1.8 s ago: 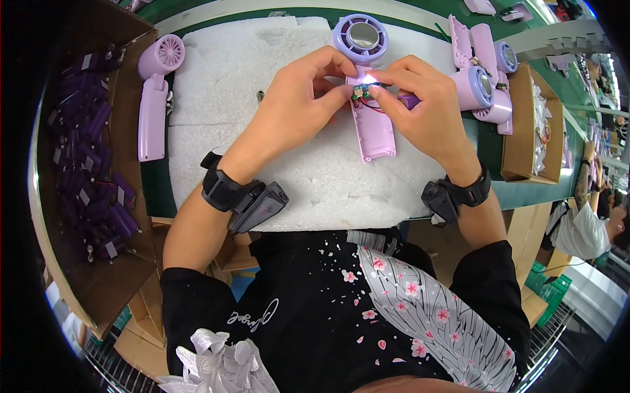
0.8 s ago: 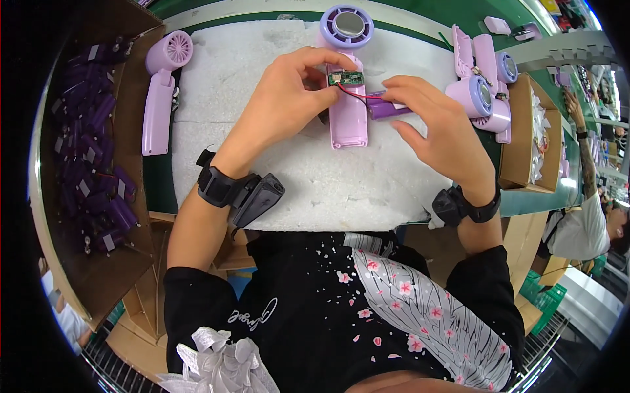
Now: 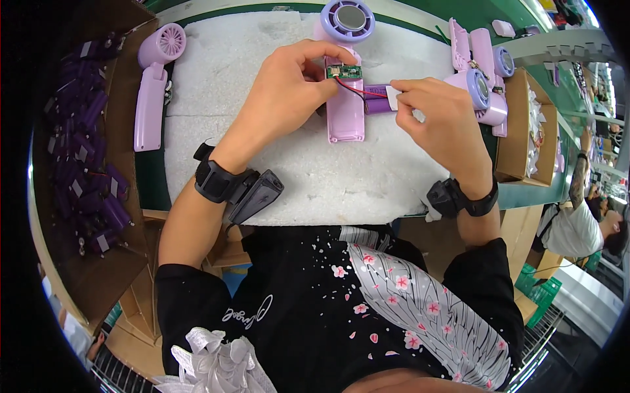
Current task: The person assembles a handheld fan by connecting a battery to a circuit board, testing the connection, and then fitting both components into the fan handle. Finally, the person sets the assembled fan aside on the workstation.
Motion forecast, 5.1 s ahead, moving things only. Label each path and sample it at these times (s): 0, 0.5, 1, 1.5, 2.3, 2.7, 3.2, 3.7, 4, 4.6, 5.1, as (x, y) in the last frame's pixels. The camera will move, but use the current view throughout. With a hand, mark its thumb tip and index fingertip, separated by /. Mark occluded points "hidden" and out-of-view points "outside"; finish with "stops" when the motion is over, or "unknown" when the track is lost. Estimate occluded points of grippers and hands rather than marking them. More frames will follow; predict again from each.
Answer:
purple two-cell battery pack: (382, 99) (382, 98) (390, 99) (389, 97) (395, 122) (395, 118) (387, 128) (359, 125) (356, 121) (357, 118) (356, 115)
small green circuit board: (344, 72) (349, 74) (349, 74) (348, 70) (345, 76) (347, 79) (353, 79) (359, 80) (358, 79) (357, 80) (351, 80)
right hand: (398, 111)/(402, 100) (401, 110)/(402, 104) (412, 101)/(413, 96) (388, 97)/(383, 68) (415, 175)/(367, 84) (411, 166)/(373, 77) (400, 169)/(371, 83) (372, 159)/(359, 98) (368, 149)/(359, 101) (372, 147)/(376, 119) (369, 144)/(376, 121)

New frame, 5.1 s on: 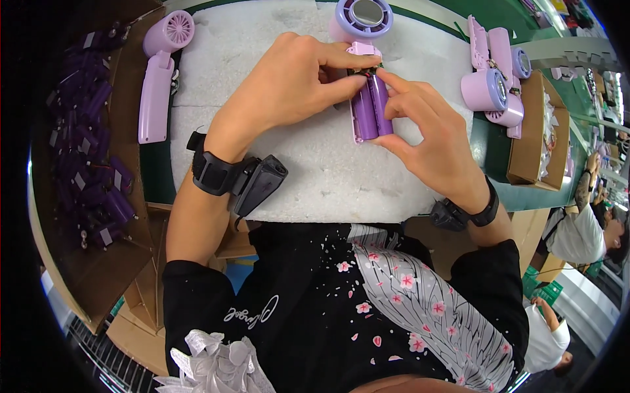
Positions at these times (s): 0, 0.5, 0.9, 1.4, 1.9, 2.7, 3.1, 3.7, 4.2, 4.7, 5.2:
lilac handheld fan with open handle: (366, 69) (387, 63) (392, 80) (396, 40) (530, 16) stops
purple two-cell battery pack: (371, 107) (384, 103) (386, 130) (387, 81) (525, 23) stops
lilac handheld fan with open handle: hidden outside outside outside outside outside outside outside (368, 92) (380, 70) (386, 78)
small green circuit board: (367, 71) (367, 81) (367, 88) (384, 36) hidden hidden hidden hidden hidden hidden hidden
small green circuit board: hidden hidden hidden hidden hidden hidden hidden hidden (350, 39) (369, 47) (378, 65)
left hand: (353, 82)/(370, 58) (359, 105)/(367, 65) (359, 112)/(374, 74) (354, 83)/(365, 42) (303, 2)/outside outside unknown
right hand: (383, 138)/(392, 114) (371, 118)/(375, 82) (375, 113)/(376, 94) (380, 97)/(388, 52) (361, 72)/(365, 56) (295, 59)/(298, 47) (325, 63)/(324, 59) (337, 54)/(338, 47) (370, 41)/(384, 2) (383, 56)/(395, 14) (397, 75)/(442, 34)

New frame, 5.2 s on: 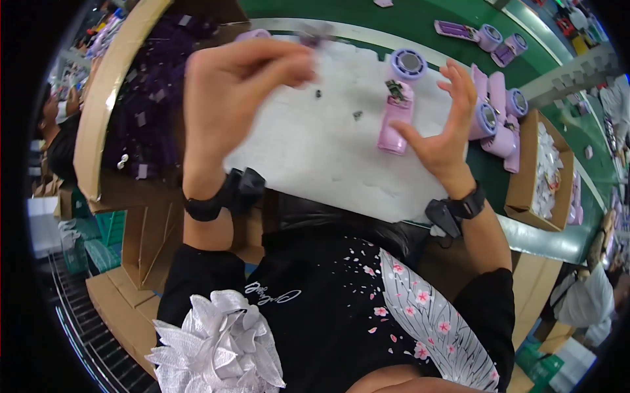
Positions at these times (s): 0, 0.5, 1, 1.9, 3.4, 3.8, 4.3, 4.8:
purple two-cell battery pack: (313, 37) (436, 109) (422, 125) (420, 129) (431, 130) stops
small green circuit board: (396, 90) (389, 93) (386, 102) (390, 112) (384, 100) (387, 98) (392, 95) (396, 92)
left hand: (294, 57)/(298, 54) (381, 100)/(396, 82) (374, 110)/(383, 100) (381, 116)/(395, 109) (386, 112)/(394, 106) (383, 114)/(401, 96) (385, 110)/(392, 92) (387, 108)/(397, 91)
right hand: (410, 102)/(441, 67) (416, 101)/(427, 96) (398, 118)/(412, 112) (402, 122)/(407, 114) stops

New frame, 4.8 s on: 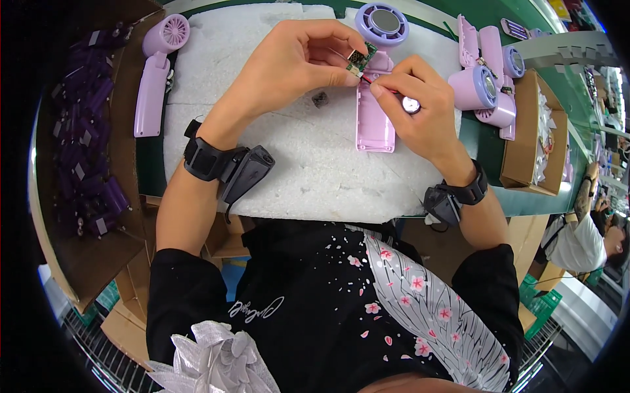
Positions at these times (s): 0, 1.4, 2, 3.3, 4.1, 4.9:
purple two-cell battery pack: (411, 104) (410, 87) (412, 86) (424, 89) (426, 93) (424, 88)
small green circuit board: (361, 59) (379, 69) (381, 69) (381, 83) stops
left hand: (352, 81)/(362, 58) (351, 78)/(367, 58) (357, 78)/(366, 62) (362, 94)/(380, 64) (362, 89)/(382, 62) (362, 86)/(386, 70)
right hand: (377, 91)/(377, 84) (377, 82)/(391, 59) (381, 81)/(386, 53) (398, 85)/(398, 69) (397, 84)/(400, 71) (396, 91)/(404, 74)

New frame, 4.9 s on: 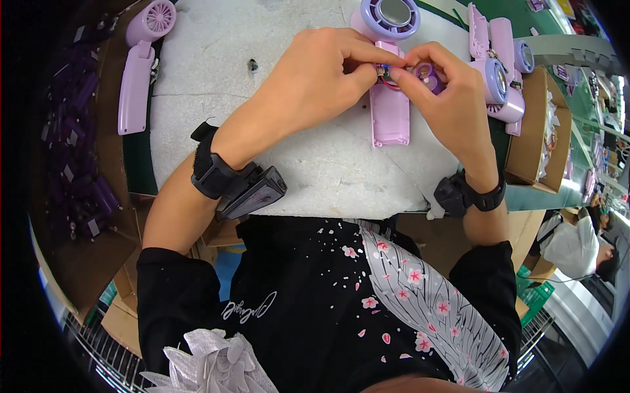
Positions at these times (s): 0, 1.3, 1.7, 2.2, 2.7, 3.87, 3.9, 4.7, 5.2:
lilac handheld fan with open handle: (390, 73) (374, 44) (359, 48) (350, 49) (353, 48) (357, 50) (357, 48) (356, 46) (350, 43)
purple two-cell battery pack: (428, 78) (428, 67) (416, 72) (403, 73) (404, 71) (415, 128) (410, 129) (365, 105) (355, 95)
small green circuit board: (385, 73) (344, 59) (332, 52) (328, 48) (332, 46) (355, 53) (356, 53) (371, 59) (376, 57)
left hand: (362, 73)/(388, 56) (321, 68)/(348, 49) (312, 62)/(338, 43) (310, 58)/(333, 38) (319, 58)/(341, 39) (340, 58)/(360, 37) (343, 59)/(362, 38) (354, 58)/(375, 44) (357, 59)/(382, 45)
right hand: (399, 79)/(408, 61) (402, 94)/(410, 92) (388, 83)/(394, 81) (385, 83)/(391, 80) (389, 83)/(395, 72) (405, 134)/(374, 61) (407, 142)/(373, 63) (377, 141)/(369, 76) (371, 130)/(373, 89)

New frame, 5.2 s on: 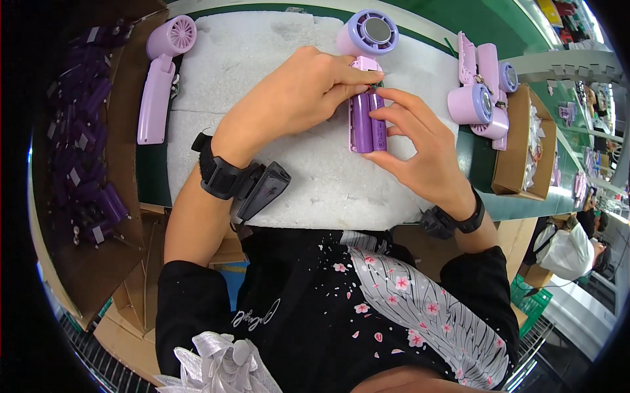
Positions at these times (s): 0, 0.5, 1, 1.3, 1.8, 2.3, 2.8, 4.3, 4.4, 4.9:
lilac handheld fan with open handle: (366, 81) (360, 82) (375, 86) (365, 89) outside outside outside hidden hidden hidden
purple two-cell battery pack: (368, 122) (360, 117) (372, 127) (362, 135) outside outside outside hidden hidden hidden
lilac handheld fan with open handle: hidden hidden hidden outside outside outside (366, 73) (368, 106) (365, 100) (384, 91)
purple two-cell battery pack: hidden hidden hidden hidden hidden hidden hidden (416, 86) (404, 89) (392, 106)
small green circuit board: (376, 85) (366, 85) (359, 89) (356, 90) hidden hidden hidden hidden hidden hidden
small green circuit board: hidden hidden hidden hidden hidden hidden (385, 62) (340, 77) (338, 78) (365, 79)
left hand: (360, 87)/(381, 74) (363, 102)/(375, 76) (346, 115)/(364, 78) (349, 113)/(366, 77) (328, 46)/(325, 12) (366, 41)/(369, 24) (120, 50)/(107, 47) (334, 93)/(348, 65) (339, 97)/(352, 68) (338, 90)/(355, 68)
right hand: (371, 150)/(374, 114) (365, 147)/(379, 113) (360, 139)/(362, 94) (358, 149)/(361, 101) outside outside (378, 113)/(391, 105) (381, 88)/(396, 77) (378, 87)/(392, 79) (375, 92)/(384, 89)

